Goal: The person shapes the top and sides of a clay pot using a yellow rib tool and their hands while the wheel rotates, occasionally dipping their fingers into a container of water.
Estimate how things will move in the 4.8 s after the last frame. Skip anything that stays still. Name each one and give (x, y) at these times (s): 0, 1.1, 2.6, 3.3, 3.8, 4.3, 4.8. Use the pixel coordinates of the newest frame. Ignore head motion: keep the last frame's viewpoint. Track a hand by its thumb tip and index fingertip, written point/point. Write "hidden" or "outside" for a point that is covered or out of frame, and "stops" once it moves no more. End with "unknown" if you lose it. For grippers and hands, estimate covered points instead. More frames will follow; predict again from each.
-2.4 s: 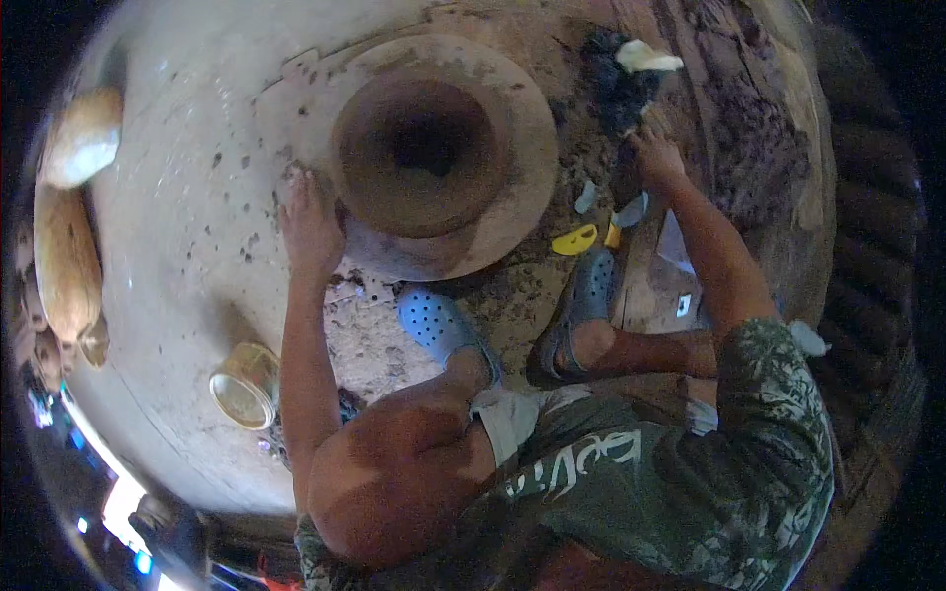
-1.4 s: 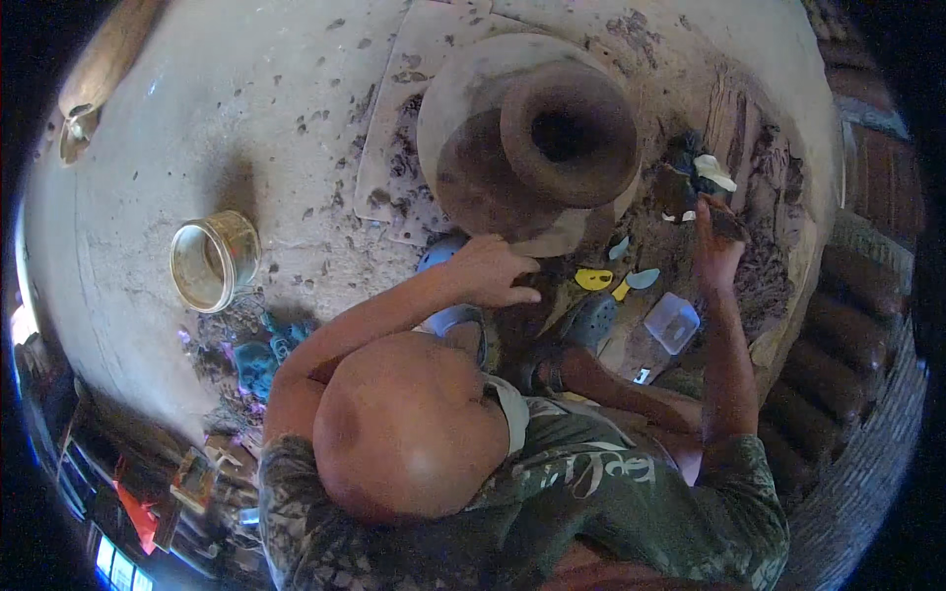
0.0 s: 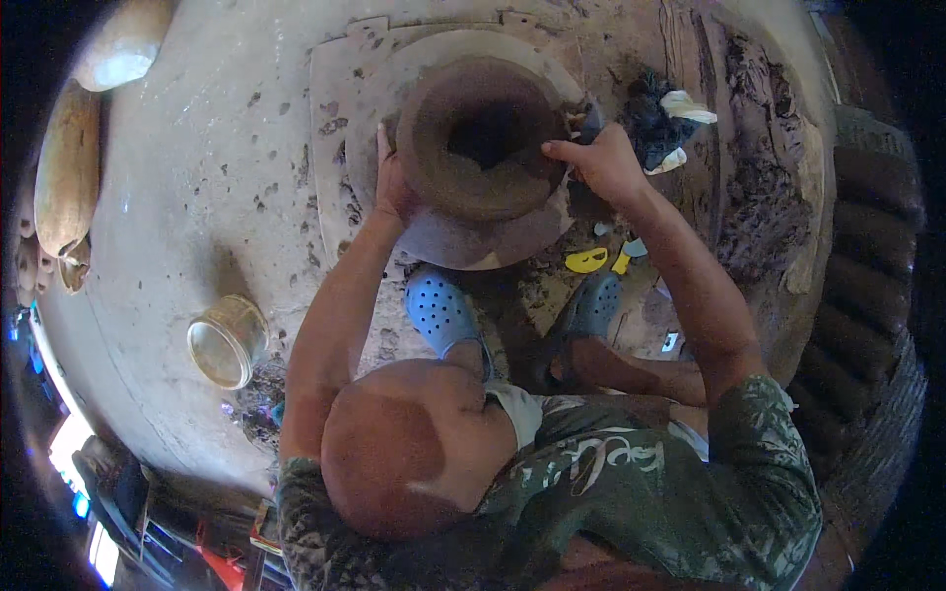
round pottery wheel: (466, 151) (468, 151) (473, 149) (476, 150) (490, 150) stops
blue-handled paintbrush: (585, 124) (619, 175) (558, 153) (554, 184) (829, 313) (717, 380) (740, 384)
left hand: (448, 162)/(442, 121) (394, 218)/(381, 219) (396, 215)/(387, 213) (450, 268)/(440, 263) (370, 310)/(355, 299) (353, 286)/(337, 271) (335, 284)/(319, 267)
right hand: (547, 146)/(561, 145) (619, 188)/(619, 174) (558, 200)/(546, 177) (547, 193)/(544, 177) (828, 314)/(827, 312) (730, 369)/(727, 377) (744, 382)/(742, 385)

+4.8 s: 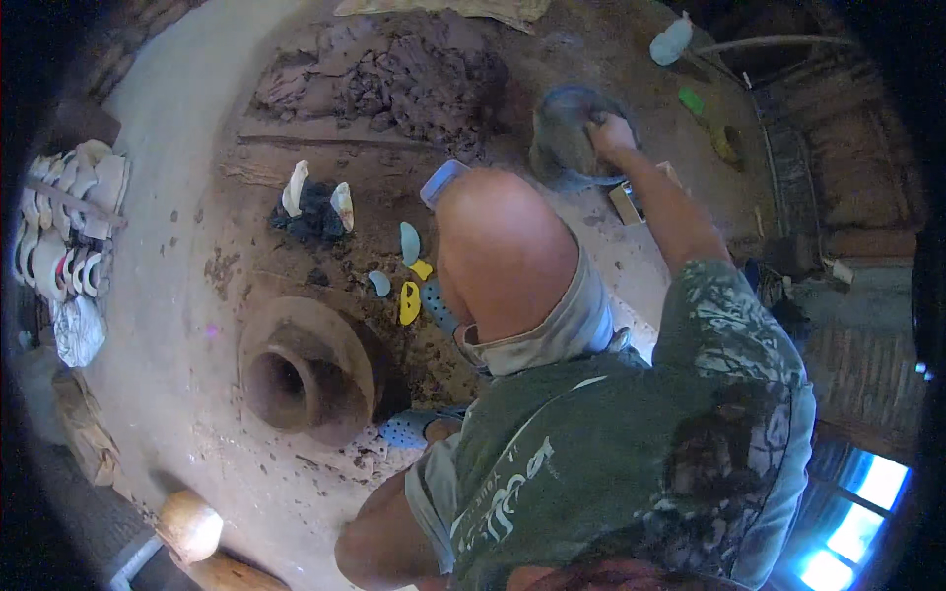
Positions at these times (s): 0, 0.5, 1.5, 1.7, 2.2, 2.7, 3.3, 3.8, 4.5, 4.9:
round pottery wheel: (310, 369) (310, 369) (301, 393) (308, 385) (308, 385) (298, 400) (296, 400) stops
blue-handled paintbrush: (591, 124) (592, 108) (276, 373) (294, 388) (274, 395) (275, 396) (272, 397) (277, 398) (271, 406) (231, 336)
left hand: (377, 483)/(368, 485) (367, 503)/(358, 504) (320, 451)/(331, 448) (346, 430)/(360, 425) (325, 438)/(337, 435) (314, 445)/(304, 455) (344, 433)/(335, 435) (340, 432)/(333, 440) (389, 417)/(380, 426) (354, 425)/(341, 433)
right hand: (586, 121)/(596, 119) (567, 99)/(585, 91) (297, 374)/(291, 380) (297, 384)/(288, 384) (274, 408)/(267, 390) (275, 412)/(269, 389) (264, 413)/(266, 385) (265, 412)/(267, 385) (260, 416)/(264, 397) (237, 344)/(232, 338)

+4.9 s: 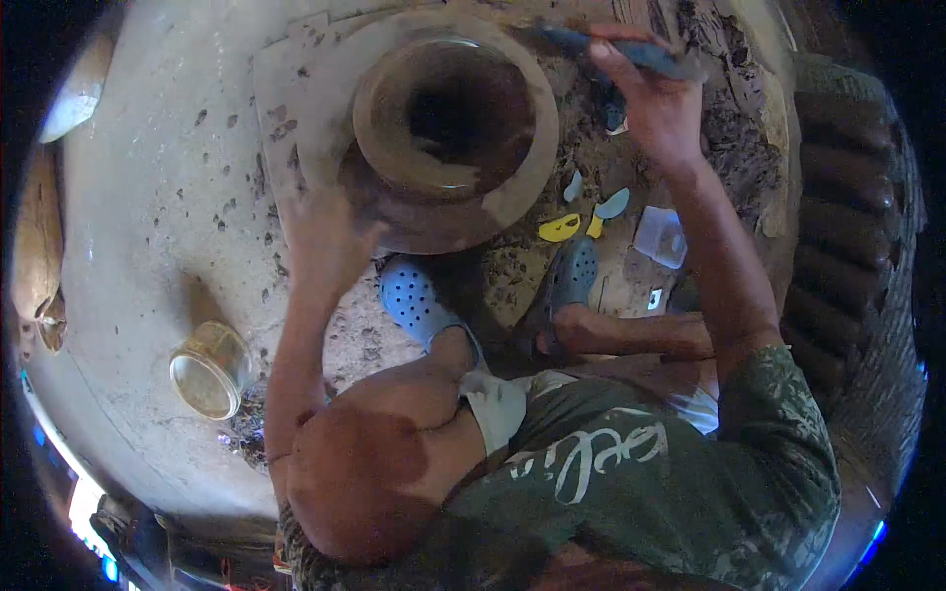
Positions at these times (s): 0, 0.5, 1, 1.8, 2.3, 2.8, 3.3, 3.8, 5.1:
round pottery wheel: (427, 133) (436, 132) (441, 135) (451, 135) (444, 138) (441, 138) (439, 131) (464, 130) (438, 122)
blue-handled paintbrush: (599, 46) (579, 105) (583, 117) (575, 147) (564, 142) (569, 159) (550, 182) (663, 168) (619, 166)
small orange-yellow rib tool: (594, 226) (594, 226) (594, 226) (594, 226) (594, 226) (594, 226) (594, 226) (594, 226) (670, 361)
left hand: (406, 236)/(372, 218) (432, 258)/(405, 235) (463, 283)/(435, 254) (434, 256)/(405, 232) (473, 271)/(450, 251) (465, 285)/(440, 259) (351, 220)/(306, 159) (382, 256)/(341, 202) (560, 332)/(531, 330)
right hand: (589, 57)/(582, 41) (592, 122)/(590, 105) (606, 129)/(600, 117) (602, 155)/(588, 149) (600, 155)/(583, 148) (580, 173)/(579, 160) (564, 198)/(570, 183) (635, 184)/(632, 187) (638, 364)/(631, 341)

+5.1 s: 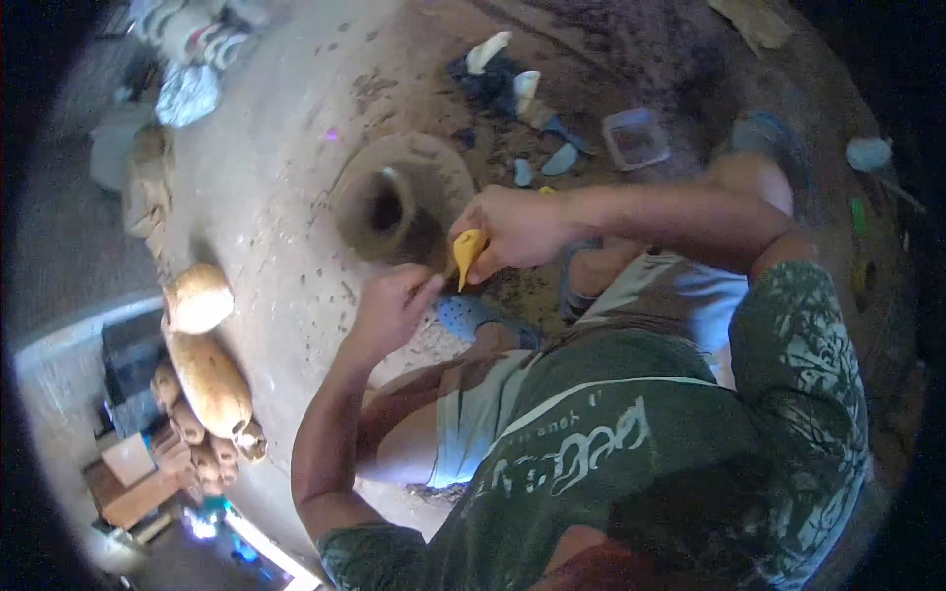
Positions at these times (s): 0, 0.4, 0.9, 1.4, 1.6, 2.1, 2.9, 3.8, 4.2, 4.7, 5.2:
round pottery wheel: (402, 204) (402, 204) (402, 204) (402, 204) (402, 204) (402, 204) (400, 219) (399, 224) (399, 221) (381, 224) (399, 222)
small orange-yellow rib tool: (467, 253) (623, 46) (613, 137) (615, 139) (628, 136) (622, 91) (442, 157) (448, 166) (453, 162) (433, 164) (431, 167)
left hand: (439, 281)/(428, 290) (329, 307)/(321, 298) (317, 350)/(316, 356) (311, 340)/(312, 344) (313, 321)/(315, 324) (342, 296)/(340, 302) (421, 293)/(419, 295) (390, 288)/(402, 287) (378, 288)/(387, 287) (408, 294)/(391, 292) (486, 307)/(470, 273)
right hand: (475, 270)/(460, 258) (621, 55)/(622, 50) (628, 137)/(628, 139) (623, 146)/(623, 146) (632, 140)/(632, 140) (633, 85)/(631, 87) (437, 165)/(432, 154) (439, 175)/(431, 167) (441, 171)/(436, 164) (434, 172)/(417, 167) (438, 174)/(416, 170)

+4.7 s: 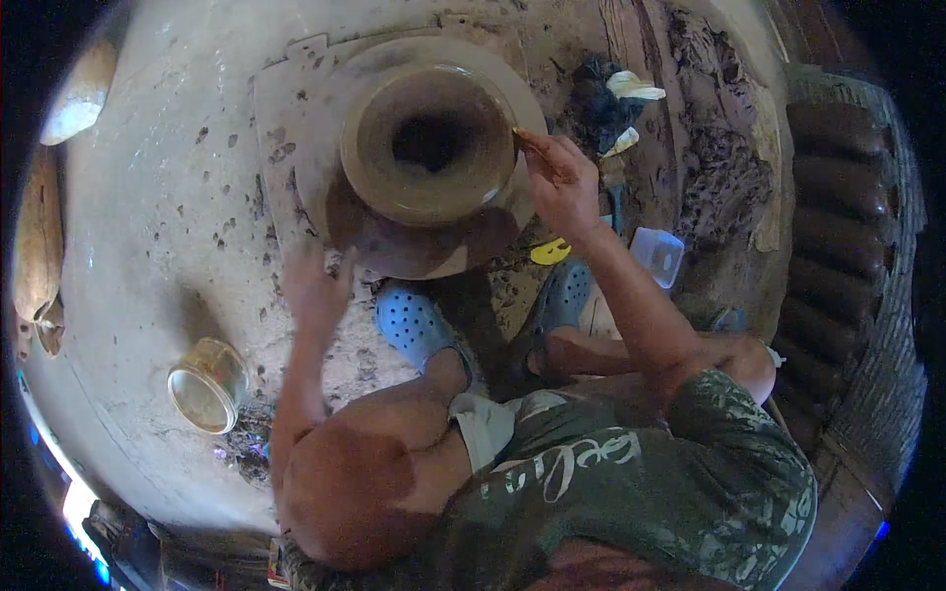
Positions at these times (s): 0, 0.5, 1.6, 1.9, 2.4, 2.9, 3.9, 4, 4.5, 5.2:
left hand: (356, 255)/(331, 236) (461, 333)/(457, 280) (470, 324)/(463, 281) (395, 263)/(367, 219) (394, 259)/(374, 223) (397, 254)/(386, 231) (431, 279)/(412, 259) (434, 285)/(405, 257) (416, 280)/(384, 252) (446, 294)/(423, 258)
right hand: (533, 156)/(524, 133) (540, 165)/(525, 137) (532, 152)/(512, 122) (539, 151)/(519, 118) (529, 156)/(508, 123) (539, 158)/(521, 127) (538, 158)/(523, 132) (537, 156)/(523, 130) (533, 167)/(519, 134) (531, 183)/(520, 151)

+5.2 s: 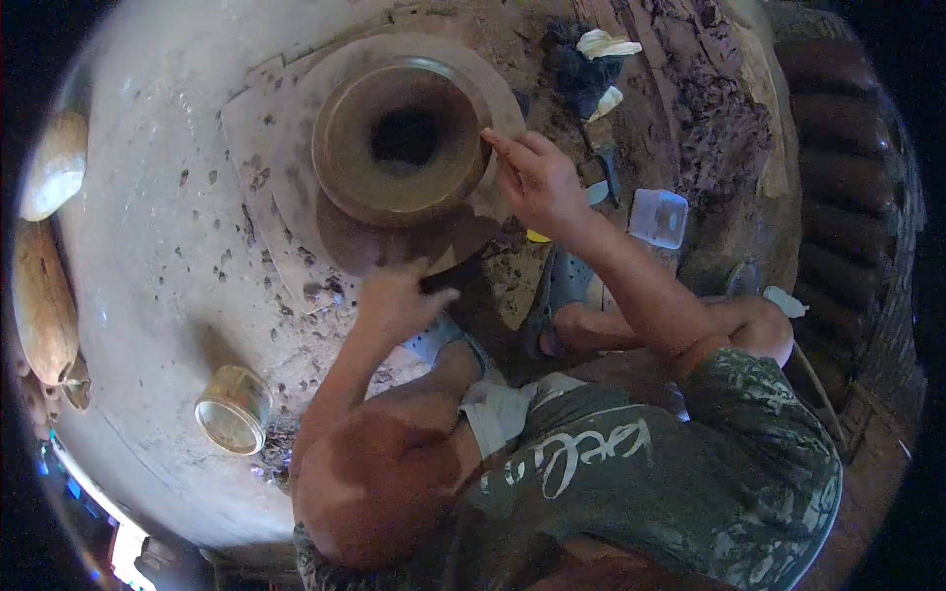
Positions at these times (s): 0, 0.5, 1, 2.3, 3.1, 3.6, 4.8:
small orange-yellow rib tool: (489, 134) (532, 196) (531, 193) (491, 113) (470, 117) (476, 126) (487, 119)
left hand: (442, 290)/(413, 256) (398, 272)/(334, 222) (404, 272)/(338, 226) (414, 281)/(379, 240) (467, 307)/(452, 262) (483, 314)/(461, 274) (364, 247)/(344, 233)
right hand: (507, 164)/(488, 133) (533, 191)/(532, 190) (533, 198)/(532, 198) (509, 139)/(491, 114) (493, 141)/(472, 115) (502, 152)/(482, 123) (505, 153)/(484, 118)

